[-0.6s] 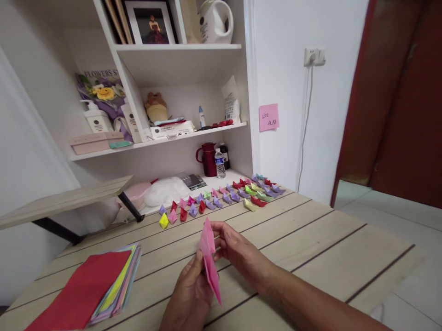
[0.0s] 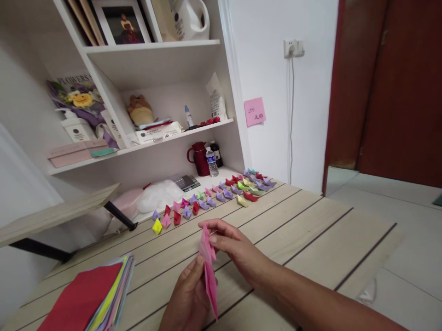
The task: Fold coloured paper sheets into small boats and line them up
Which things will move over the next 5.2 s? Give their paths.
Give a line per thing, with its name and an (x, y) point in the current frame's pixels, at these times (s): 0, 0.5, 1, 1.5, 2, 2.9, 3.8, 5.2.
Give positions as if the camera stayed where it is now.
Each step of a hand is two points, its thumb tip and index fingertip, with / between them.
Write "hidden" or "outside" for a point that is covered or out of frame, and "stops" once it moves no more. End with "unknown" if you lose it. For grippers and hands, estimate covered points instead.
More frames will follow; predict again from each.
pink folded paper: (208, 267) (211, 262) (209, 255) (214, 261) (216, 280) outside outside outside
left hand: (209, 256)/(208, 262) (211, 257)/(211, 247) (205, 254)/(208, 251) (205, 254)/(213, 276) (198, 252)/(210, 279) outside/(227, 304) outside outside
right hand: (208, 239)/(202, 230) (213, 242)/(205, 223) (210, 260)/(202, 234) (202, 268)/(202, 260) (212, 275)/(214, 261) (242, 312)/(234, 311) outside outside

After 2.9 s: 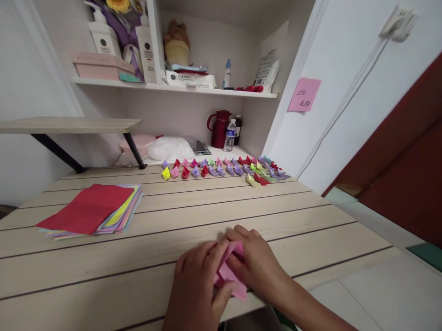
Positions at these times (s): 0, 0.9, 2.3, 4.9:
pink folded paper: (230, 269) (226, 276) (233, 295) (231, 318)
left hand: (221, 278)/(226, 244) (212, 298)/(214, 269) (222, 308)/(227, 271) unknown
right hand: (231, 254)/(225, 251) outside/(232, 267) (248, 306)/(242, 285) (246, 315)/(236, 312)

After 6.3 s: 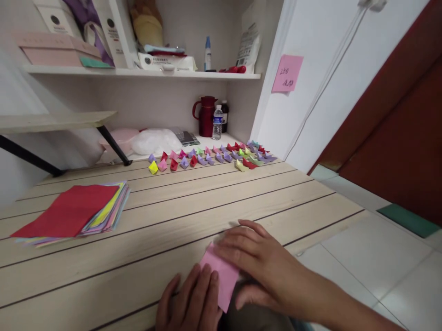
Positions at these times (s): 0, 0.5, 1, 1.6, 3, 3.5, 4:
pink folded paper: (220, 274) (219, 275) (215, 263) (213, 264) hidden (208, 267) (208, 276)
left hand: (213, 299)/(217, 276) (208, 298)/(217, 282) (204, 271)/(200, 272) (192, 271)/(186, 259) unknown
right hand: (230, 296)/(214, 253) (235, 281)/(225, 274) (227, 266)/(229, 266) (227, 260)/(224, 253) (257, 291)/(250, 271) (216, 278)/(220, 285) (212, 257)/(215, 270)

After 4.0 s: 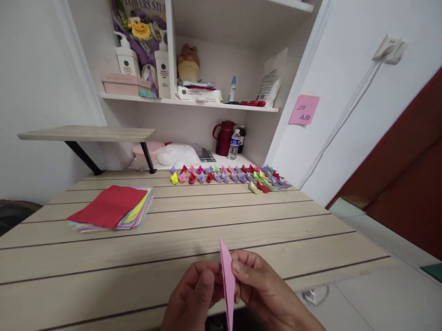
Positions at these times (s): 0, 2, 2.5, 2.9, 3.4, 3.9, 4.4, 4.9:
pink folded paper: (227, 280) (222, 280) (234, 293) (232, 292) (228, 280) (235, 290) (236, 286) (230, 288)
right hand: (231, 264)/(232, 278) (236, 297)/(221, 269) (240, 290)/(237, 292) (247, 290)/(238, 289) (242, 281)/(232, 266) (247, 295)/(231, 275) (248, 304)/(233, 280) (239, 322)/(229, 279)

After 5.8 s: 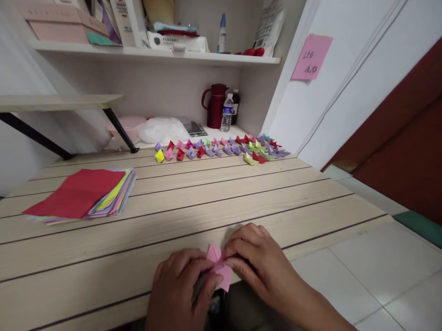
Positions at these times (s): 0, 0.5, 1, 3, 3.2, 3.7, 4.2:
pink folded paper: (218, 268) (219, 267) (219, 266) (240, 282) (231, 275) (227, 266) (232, 271)
left hand: (210, 273)/(211, 265) (207, 263)/(203, 261) (205, 259)/(198, 259) (233, 272)/(229, 285) (222, 259)/(222, 269) (205, 256)/(214, 243) (217, 290)/(229, 277)
right hand: (227, 259)/(225, 261) (226, 253)/(225, 255) (217, 247)/(227, 251) (262, 286)/(251, 271) (264, 307)/(255, 275) (245, 280)/(230, 260) (248, 282)/(236, 270)

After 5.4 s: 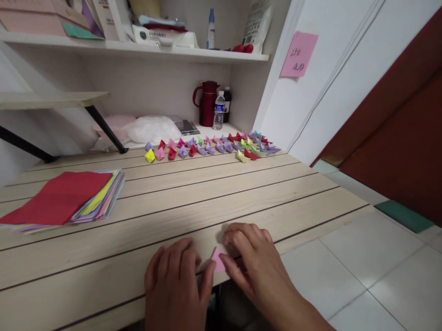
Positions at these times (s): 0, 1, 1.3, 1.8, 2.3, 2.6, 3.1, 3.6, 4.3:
pink folded paper: (218, 260) (218, 260) (226, 286) (191, 178) (190, 162) (194, 165) (193, 172) (193, 173) (191, 179)
left hand: (207, 262)/(200, 258) (202, 292)/(210, 262) (205, 297)/(216, 285) (194, 187)/(197, 195) (195, 167)/(197, 180) (185, 166)/(184, 171) (195, 171)/(192, 171) (192, 168)/(193, 171) (193, 176)/(195, 174)
right hand: (223, 252)/(226, 250) (244, 278)/(226, 265) (242, 286)/(233, 289) (196, 168)/(198, 174) (192, 157)/(195, 166) (196, 158)/(197, 166) (195, 163)/(196, 172) (195, 161)/(197, 172) (190, 169)/(191, 168)

